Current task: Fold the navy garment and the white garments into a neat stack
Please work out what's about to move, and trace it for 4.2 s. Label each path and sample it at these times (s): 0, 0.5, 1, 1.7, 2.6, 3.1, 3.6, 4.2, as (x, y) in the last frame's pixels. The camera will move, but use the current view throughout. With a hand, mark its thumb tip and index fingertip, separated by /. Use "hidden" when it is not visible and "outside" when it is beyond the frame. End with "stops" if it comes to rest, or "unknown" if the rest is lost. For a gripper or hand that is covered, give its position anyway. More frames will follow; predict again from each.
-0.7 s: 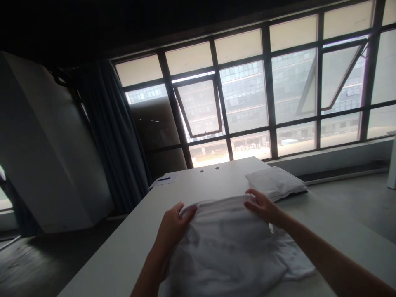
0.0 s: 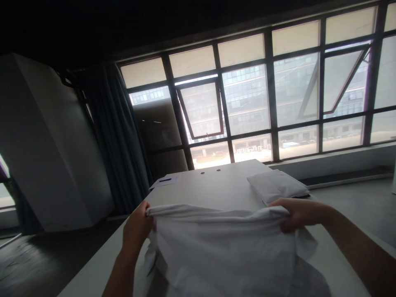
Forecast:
white long-sleeved shirt: (226, 252) (182, 201) (222, 263) (212, 264) (226, 258) (224, 260) (208, 255) (212, 246)
left hand: (150, 211)/(150, 214) (123, 183)/(124, 182) (147, 295)/(150, 284) outside/(220, 296) (207, 197)/(204, 193) (214, 280)/(207, 254) unknown
right hand: (284, 231)/(275, 223) (263, 164)/(264, 161) (286, 261)/(277, 256) (250, 263)/(251, 265) (242, 243)/(236, 238) (237, 257)/(230, 236) (234, 244)/(230, 227) (241, 229)/(237, 215)

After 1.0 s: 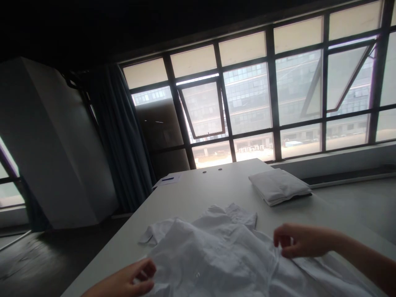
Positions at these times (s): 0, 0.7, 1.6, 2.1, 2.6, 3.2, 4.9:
white long-sleeved shirt: (223, 257) (214, 259) (226, 254) (224, 257) (210, 252) (214, 242) (207, 250)
left hand: (152, 285)/(155, 277) outside/(221, 290) (209, 196)/(206, 191) (215, 274)/(209, 250) unknown
right hand: (285, 257)/(277, 252) (250, 258)/(252, 261) (243, 240)/(237, 235) (238, 253)/(232, 233) (235, 241)/(232, 224) (242, 226)/(238, 213) (257, 237)/(253, 234)

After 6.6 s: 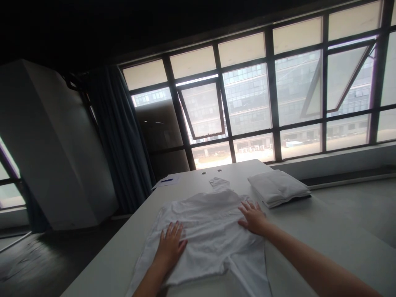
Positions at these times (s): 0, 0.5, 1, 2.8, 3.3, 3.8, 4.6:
white long-sleeved shirt: (207, 233) (202, 237) (199, 237) (204, 239) (220, 242) (220, 242) (222, 246)
right hand: (240, 223)/(239, 210) (253, 255)/(261, 263) outside unknown

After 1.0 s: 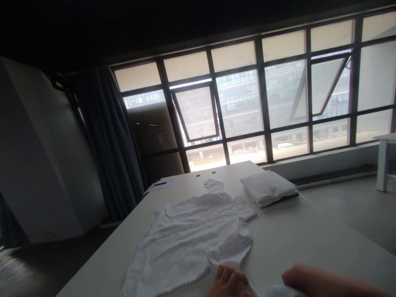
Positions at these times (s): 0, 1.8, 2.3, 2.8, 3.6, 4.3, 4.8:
white long-sleeved shirt: (192, 238) (197, 240) (213, 242) (213, 242) (215, 245) (222, 252) (219, 254)
left hand: outside (185, 220)/(181, 222) (182, 208)/(185, 209) (180, 199)/(180, 198) (205, 230)/(202, 224) (182, 217)/(180, 222) outside/(247, 286)

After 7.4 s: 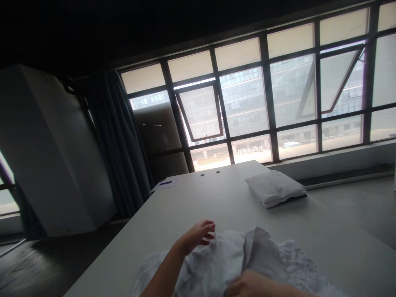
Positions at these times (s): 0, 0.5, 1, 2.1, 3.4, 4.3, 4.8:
white long-sleeved shirt: (226, 266) (233, 270) (228, 274) (232, 268) (224, 268) (223, 262) (225, 257)
left hand: (215, 225)/(215, 226) (226, 253)/(226, 252) (197, 260)/(196, 266) (220, 227)/(216, 223) (208, 244)/(207, 247) (187, 249)/(190, 239) (178, 234)/(180, 229)

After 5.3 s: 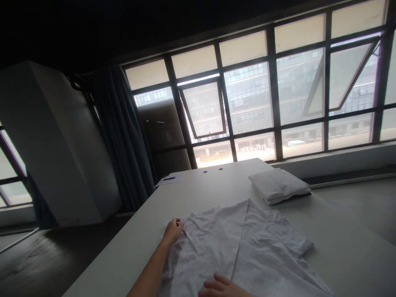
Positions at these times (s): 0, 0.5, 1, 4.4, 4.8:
left hand: (182, 222)/(181, 224) (177, 219)/(178, 222) (199, 240)/(197, 228) (164, 266)/(165, 264) (172, 229)/(168, 228)
right hand: outside (231, 251)/(229, 232) (231, 268)/(225, 241) (278, 271)/(268, 263) (257, 209)/(255, 207)

